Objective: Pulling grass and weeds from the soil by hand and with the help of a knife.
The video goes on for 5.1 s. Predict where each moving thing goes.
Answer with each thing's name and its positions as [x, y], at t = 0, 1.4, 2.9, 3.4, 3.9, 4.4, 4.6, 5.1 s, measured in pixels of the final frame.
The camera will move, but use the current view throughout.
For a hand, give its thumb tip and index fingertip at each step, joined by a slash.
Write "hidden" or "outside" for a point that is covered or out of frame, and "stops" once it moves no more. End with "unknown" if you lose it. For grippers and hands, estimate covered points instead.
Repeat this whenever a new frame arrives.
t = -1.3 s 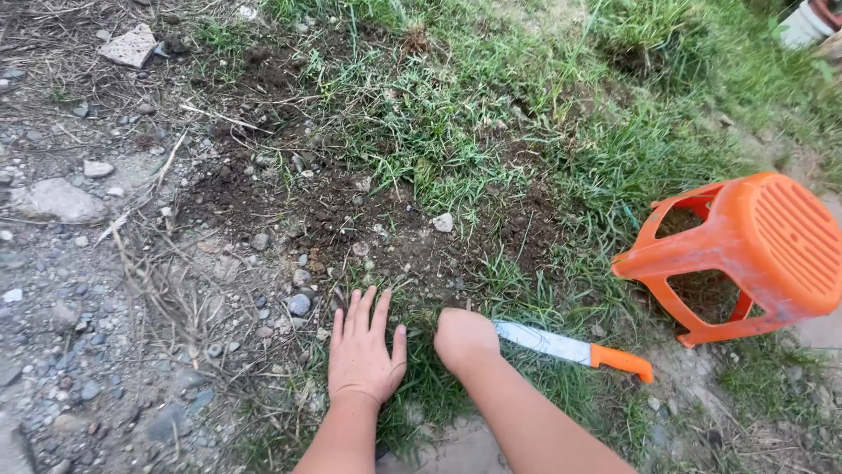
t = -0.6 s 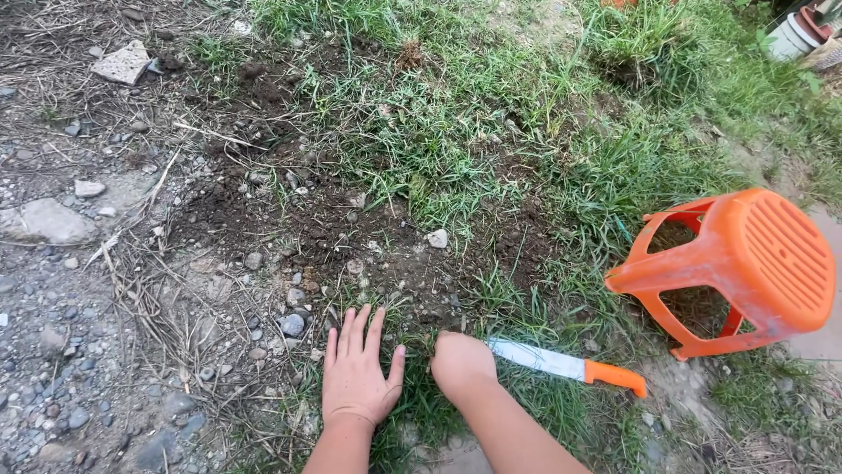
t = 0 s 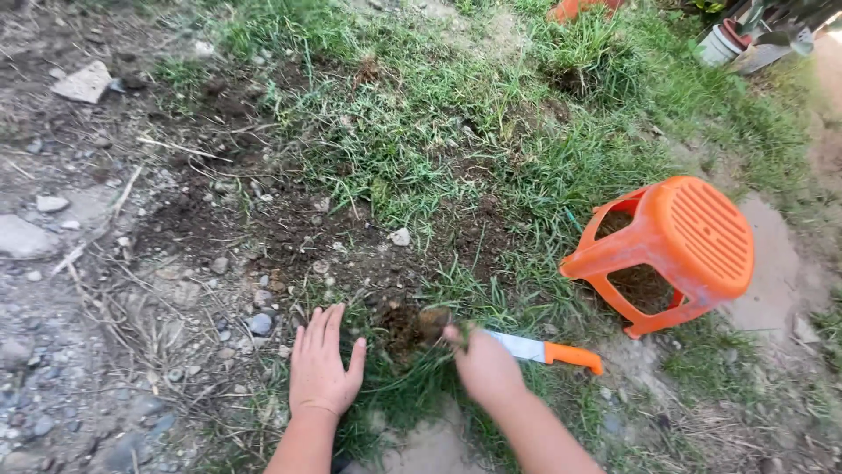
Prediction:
grass clump with brown roots: [413, 337] [389, 314] [358, 136] stops
left hand: [360, 340]/[336, 304] [339, 258]/[333, 244] [306, 349]/[270, 332] [310, 350]/[276, 334] [301, 377]/[296, 350] [333, 387]/[320, 367] [355, 408]/[326, 372] [322, 382]/[305, 386]
right hand: [447, 331]/[468, 334] [393, 294]/[396, 301] [320, 358]/[323, 357] [391, 301]/[378, 341] [324, 394]/[372, 368] [369, 381]/[381, 384] [386, 369]/[415, 359] [421, 336]/[430, 346]

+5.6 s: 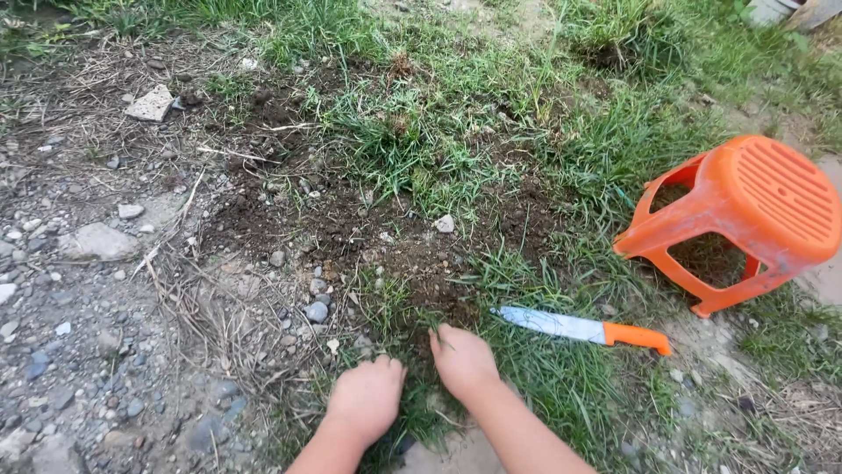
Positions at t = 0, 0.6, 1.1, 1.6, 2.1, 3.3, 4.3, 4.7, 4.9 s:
knife with orange handle: [584, 329] [584, 329] [584, 329] [584, 329] [584, 329] [598, 406] [615, 337] [695, 379] [686, 386]
small grass tuft with soil: [387, 303] [387, 303] [368, 266] [416, 201] hidden hidden hidden hidden hidden
large grass clump with dark root ball: [559, 379] [559, 379] [559, 379] [559, 379] [559, 379] [559, 379] [560, 358] [573, 368] [563, 371]
left hand: [402, 374]/[388, 380] [344, 319]/[328, 300] [343, 318]/[325, 307] [348, 320]/[334, 308] [371, 327]/[358, 307] [514, 274]/[499, 278] [557, 331]/[538, 272] [565, 341]/[554, 298] [551, 336]/[543, 309]
right hand: [432, 333]/[443, 344] [347, 312]/[362, 262] [381, 271]/[377, 281] [431, 189]/[435, 187] [461, 270]/[456, 262] [605, 413]/[600, 423] [616, 344]/[620, 357] [721, 391]/[727, 409] [703, 393]/[711, 411]

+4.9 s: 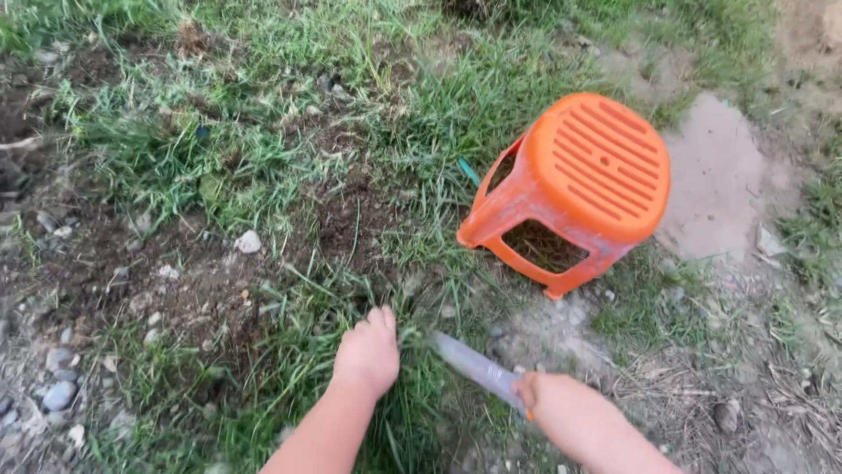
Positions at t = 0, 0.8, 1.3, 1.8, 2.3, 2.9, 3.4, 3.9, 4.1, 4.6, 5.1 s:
knife with orange handle: [503, 383] [488, 383] [494, 363] [511, 376] stops
large grass clump with dark root ball: [405, 375] [411, 358] [414, 361] [400, 359] [402, 360] [412, 378] [414, 380] [416, 386] [409, 394] [409, 407] [407, 412]
left hand: [383, 342]/[379, 311] [389, 334]/[380, 325] [390, 343]/[379, 330] [384, 354]/[374, 345] [391, 370]/[391, 371] [366, 415]/[336, 341] [354, 388]/[312, 327] [360, 378]/[324, 332] [355, 371]/[347, 321] [346, 368]/[343, 324] [348, 368]/[342, 326]
right hand: [520, 388]/[533, 403] [494, 385]/[508, 395] [488, 379]/[507, 343] [411, 323]/[396, 360] [387, 317]/[381, 340] [400, 325]/[406, 351] [401, 337]/[414, 363] [395, 326]/[416, 350] [403, 336]/[421, 356] [403, 345]/[418, 366] [398, 355]/[413, 382]

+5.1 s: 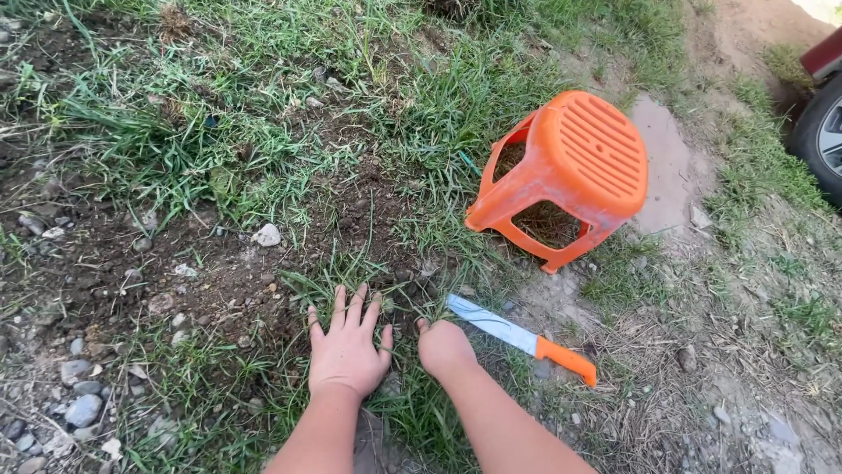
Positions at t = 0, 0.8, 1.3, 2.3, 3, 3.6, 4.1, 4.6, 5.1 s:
large grass clump with dark root ball: [432, 369] [434, 281] [399, 124] [307, 203] [205, 107] [75, 161] stops
left hand: [387, 330]/[374, 294] [315, 336]/[337, 287] [266, 281]/[259, 239] [216, 282]/[213, 225] [180, 190]/[120, 114] [278, 328]/[288, 263] [364, 381]/[354, 312] [322, 366]/[315, 359] [263, 348]/[238, 320]
right hand: [420, 320]/[430, 344] [454, 262]/[485, 280] [432, 139]/[443, 194] [326, 199]/[359, 224] [264, 87]/[281, 127] [428, 363]/[463, 328] [422, 350]/[424, 338] [364, 422]/[420, 357] [300, 401]/[309, 345]

